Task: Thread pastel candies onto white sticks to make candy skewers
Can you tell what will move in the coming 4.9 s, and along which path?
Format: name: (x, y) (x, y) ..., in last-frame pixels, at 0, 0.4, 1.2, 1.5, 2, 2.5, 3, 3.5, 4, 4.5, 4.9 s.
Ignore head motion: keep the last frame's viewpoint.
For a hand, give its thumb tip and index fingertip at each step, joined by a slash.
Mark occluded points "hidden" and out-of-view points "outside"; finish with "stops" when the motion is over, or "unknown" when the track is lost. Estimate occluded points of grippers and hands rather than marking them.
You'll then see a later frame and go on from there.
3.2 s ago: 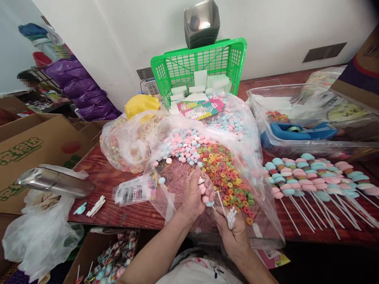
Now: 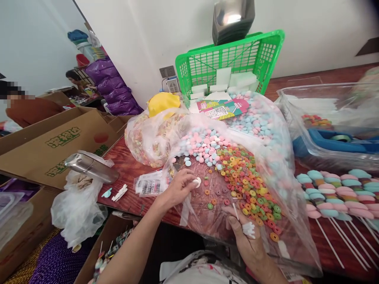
bunch of white sticks: (249, 230) (246, 233) (230, 215) (232, 211) (259, 224) (263, 213) (281, 214) (344, 232) (316, 231) (274, 217) (249, 218)
white skewer stick: (236, 211) (233, 214) (218, 198) (223, 198) (230, 198) (235, 197) (245, 186) (293, 198) (274, 191) (247, 189) (229, 194)
white round candy: (197, 181) (197, 181) (213, 182) (220, 185) (224, 179) (228, 178) (252, 195) (292, 200) (275, 202) (253, 200) (238, 204)
left hand: (198, 182)/(200, 184) (199, 183)/(200, 186) (215, 185)/(213, 175) (221, 190)/(220, 180) (221, 186)/(232, 181) (230, 186)/(233, 173) (253, 204)/(264, 199) (215, 186)/(218, 186) (227, 188)/(229, 192) (226, 189)/(226, 182) (223, 186)/(218, 178)
right hand: (230, 215)/(221, 208) (230, 218)/(219, 208) (226, 215)/(214, 207) (227, 213)/(220, 222) (241, 217)/(230, 201) (240, 210)/(231, 198) (252, 206)/(241, 199) (288, 208)/(278, 205) (272, 211)/(267, 225) (258, 213)/(255, 224) (253, 221)/(237, 214)

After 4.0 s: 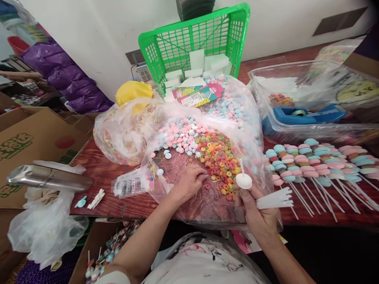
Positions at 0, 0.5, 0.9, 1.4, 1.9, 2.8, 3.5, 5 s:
bunch of white sticks: (275, 200) (245, 194) (225, 200) (219, 199) (226, 198) (239, 199) (223, 197) (222, 195)
white skewer stick: (243, 171) (221, 173) (206, 182) (207, 184) (209, 185) (216, 181) (209, 180) (208, 180)
white round candy: (244, 181) (227, 183) (215, 189) (214, 191) (214, 190) (222, 190) (218, 189) (217, 187)
purple candy ring: hidden (201, 177) (195, 175) (198, 177) (207, 185) (219, 184) (213, 184) (211, 184)
left hand: (205, 176)/(208, 180) (203, 178)/(203, 171) (197, 176)/(191, 169) (198, 176)/(196, 170) (200, 180)/(196, 163) (168, 159)/(174, 155) (198, 171)/(194, 164) (202, 175)/(195, 165)
right hand: (241, 190)/(238, 203) (231, 194)/(229, 204) (228, 202)/(214, 198) (227, 206)/(213, 199) (219, 201)/(218, 213) (223, 200)/(223, 209) (228, 202)/(216, 202) (230, 203)/(216, 194)

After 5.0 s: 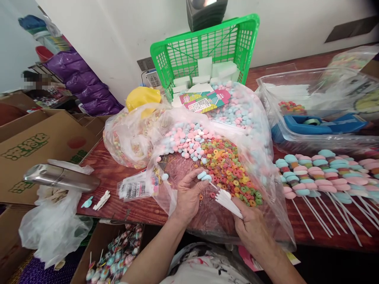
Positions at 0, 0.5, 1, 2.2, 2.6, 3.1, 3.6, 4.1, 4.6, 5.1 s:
bunch of white sticks: (229, 204) (225, 204) (230, 210) (237, 201) (242, 202) (265, 203) (291, 195) (295, 206) (285, 206) (250, 217)
white skewer stick: (214, 187) (216, 189) (212, 189) (216, 185) (224, 191) (236, 189) (259, 179) (260, 184) (254, 185) (228, 200)
white round candy: (224, 195) (220, 196) (221, 199) (223, 195) (229, 196) (243, 196) (264, 186) (265, 192) (260, 193) (235, 205)
purple candy ring: (217, 191) (217, 192) (216, 194) (218, 188) (224, 191) (237, 189) (260, 179) (260, 185) (255, 186) (229, 201)
blue round candy: (207, 178) (211, 180) (205, 182) (212, 179) (223, 187) (233, 185) (256, 174) (256, 179) (251, 180) (224, 195)
blue round candy: (201, 175) (207, 182) (198, 173) (209, 175) (216, 177) (227, 180) (254, 170) (254, 174) (248, 175) (221, 192)
left hand: (209, 182)/(202, 171) (212, 185)/(209, 176) (202, 173)/(198, 168) (205, 182)/(200, 163) (224, 193)/(231, 186) (235, 195)/(247, 187) (225, 195)/(231, 183) (230, 203)/(233, 205) (228, 206)/(235, 206) (207, 185)/(203, 178)
right hand: (238, 213)/(223, 202) (224, 207)/(214, 205) (229, 213)/(217, 201) (226, 204)/(220, 209) (232, 206)/(225, 214) (247, 204)/(235, 202) (260, 197)/(258, 211) (262, 200)/(257, 210) (260, 203)/(257, 215) (240, 216)/(241, 230)

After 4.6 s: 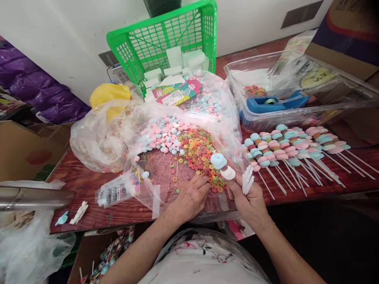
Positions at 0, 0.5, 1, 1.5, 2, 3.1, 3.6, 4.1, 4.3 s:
bunch of white sticks: (248, 180) (222, 195) (208, 197) (209, 195) (208, 198) (220, 191) (220, 193) (211, 196) (212, 193)
white skewer stick: (223, 167) (204, 185) (195, 186) (195, 184) (190, 182) (199, 182) (198, 183) (193, 185) (195, 184)
white round candy: (228, 173) (210, 189) (200, 191) (201, 188) (200, 192) (204, 186) (204, 188) (199, 190) (201, 188)
purple candy ring: (224, 168) (205, 186) (196, 187) (195, 185) (197, 189) (201, 183) (200, 185) (195, 187) (197, 185)
blue round candy: (220, 163) (200, 182) (192, 183) (192, 182) (193, 186) (198, 180) (197, 182) (192, 184) (194, 182)
blue round candy: (217, 159) (197, 179) (189, 181) (189, 180) (191, 185) (196, 178) (195, 179) (190, 182) (191, 180)
yellow candy ring: hidden (175, 173) (176, 178) (181, 175) hidden (194, 176) (193, 178) (186, 181) (188, 178)
left hand: (206, 191)/(213, 189) (178, 175)/(176, 169) (179, 180)/(178, 175) (181, 176)/(182, 165) (188, 184)/(193, 179) (167, 173)/(172, 165) (168, 171)/(171, 171) (169, 172)/(176, 166) (168, 175)/(175, 170)
right hand: (228, 182)/(227, 193) (214, 197)/(216, 209) (208, 197)/(198, 199) (208, 196)/(199, 201) (207, 198)/(197, 199) (205, 195)/(206, 202) (207, 196)/(204, 201) (205, 195)/(208, 209) (206, 194)/(209, 208)

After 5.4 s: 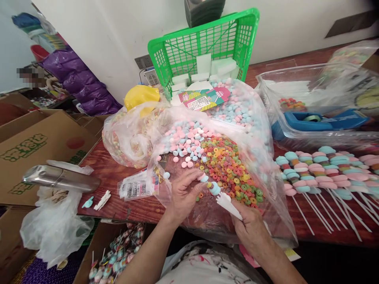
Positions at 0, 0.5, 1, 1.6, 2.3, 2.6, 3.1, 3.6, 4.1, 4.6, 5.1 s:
bunch of white sticks: (229, 207) (230, 214) (229, 210) (224, 212) (223, 215) (308, 221) (300, 222) (291, 223) (215, 205) (224, 206) (263, 191)
white skewer stick: (215, 189) (217, 187) (216, 187) (216, 188) (214, 186) (277, 177) hidden hidden hidden hidden hidden
white round candy: (223, 198) (225, 198) (224, 199) (224, 197) (218, 199) (293, 193) hidden hidden hidden hidden hidden
purple candy ring: (219, 194) (221, 192) (220, 192) (219, 191) (215, 191) (283, 184) hidden hidden hidden hidden hidden
blue round candy: (216, 190) (217, 188) (216, 187) (215, 188) (212, 185) (278, 177) hidden hidden hidden hidden hidden
blue round candy: (214, 187) (215, 185) (214, 184) (213, 184) (211, 181) (273, 173) hidden hidden hidden hidden hidden
yellow candy ring: (210, 185) (211, 183) (210, 182) (210, 182) (246, 174) (268, 169) hidden hidden hidden hidden hidden
blue round candy: (204, 179) (209, 179) (209, 177) (208, 180) (211, 175) (264, 166) hidden hidden hidden hidden hidden
pink round candy: (201, 177) (206, 177) (207, 173) (204, 177) (240, 167) (258, 162) hidden hidden hidden hidden hidden
white skewer stick: hidden hidden hidden hidden hidden hidden hidden hidden (204, 192) (207, 189) (232, 177)
left hand: (206, 184)/(206, 174) (207, 183)/(209, 176) (207, 174)/(209, 167) (204, 166)/(212, 172) (217, 161)/(218, 179) (235, 156)/(242, 153) (225, 201)/(226, 196) (178, 163)/(181, 165) (184, 158)/(187, 158) (190, 163)/(194, 157) (206, 190)/(212, 192)
right hand: (235, 212)/(218, 202) (237, 215)/(219, 197) (235, 214)/(218, 199) (238, 217)/(219, 197) (233, 226)/(213, 214) (316, 226)/(287, 209) unknown

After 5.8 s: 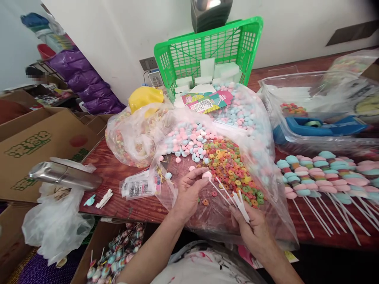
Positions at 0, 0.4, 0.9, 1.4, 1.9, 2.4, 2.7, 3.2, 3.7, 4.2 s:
bunch of white sticks: (242, 207) (241, 213) (245, 215) (237, 207) (242, 209) (298, 200) (276, 200) (246, 204) (234, 206) (240, 205)
white skewer stick: (219, 192) (220, 194) (220, 196) (220, 196) (228, 190) (261, 175) (245, 177) (222, 185) stops
pale pink round candy: (207, 176) (207, 178) (207, 177) (212, 179) (227, 183) (263, 187) (251, 189) (232, 196) (231, 198) (230, 195)
red candy ring: hidden hidden hidden hidden hidden hidden hidden (212, 173) (218, 181) (220, 187)
left hand: (211, 178)/(208, 170) (210, 181)/(206, 174) (211, 181)/(203, 173) (212, 185)/(216, 183) (219, 193)/(237, 191) (233, 175)/(240, 169) (226, 176)/(233, 178) (213, 174)/(211, 168) (218, 182)/(219, 179) (211, 179)/(206, 162)
right hand: (235, 213)/(235, 223) (238, 216)/(227, 213) (233, 215)/(225, 211) (230, 213)/(222, 212) (230, 211)/(225, 214) (261, 195)/(256, 201) (253, 198)/(250, 203) (239, 209)/(237, 213) (244, 216)/(232, 208) (240, 209)/(231, 204)

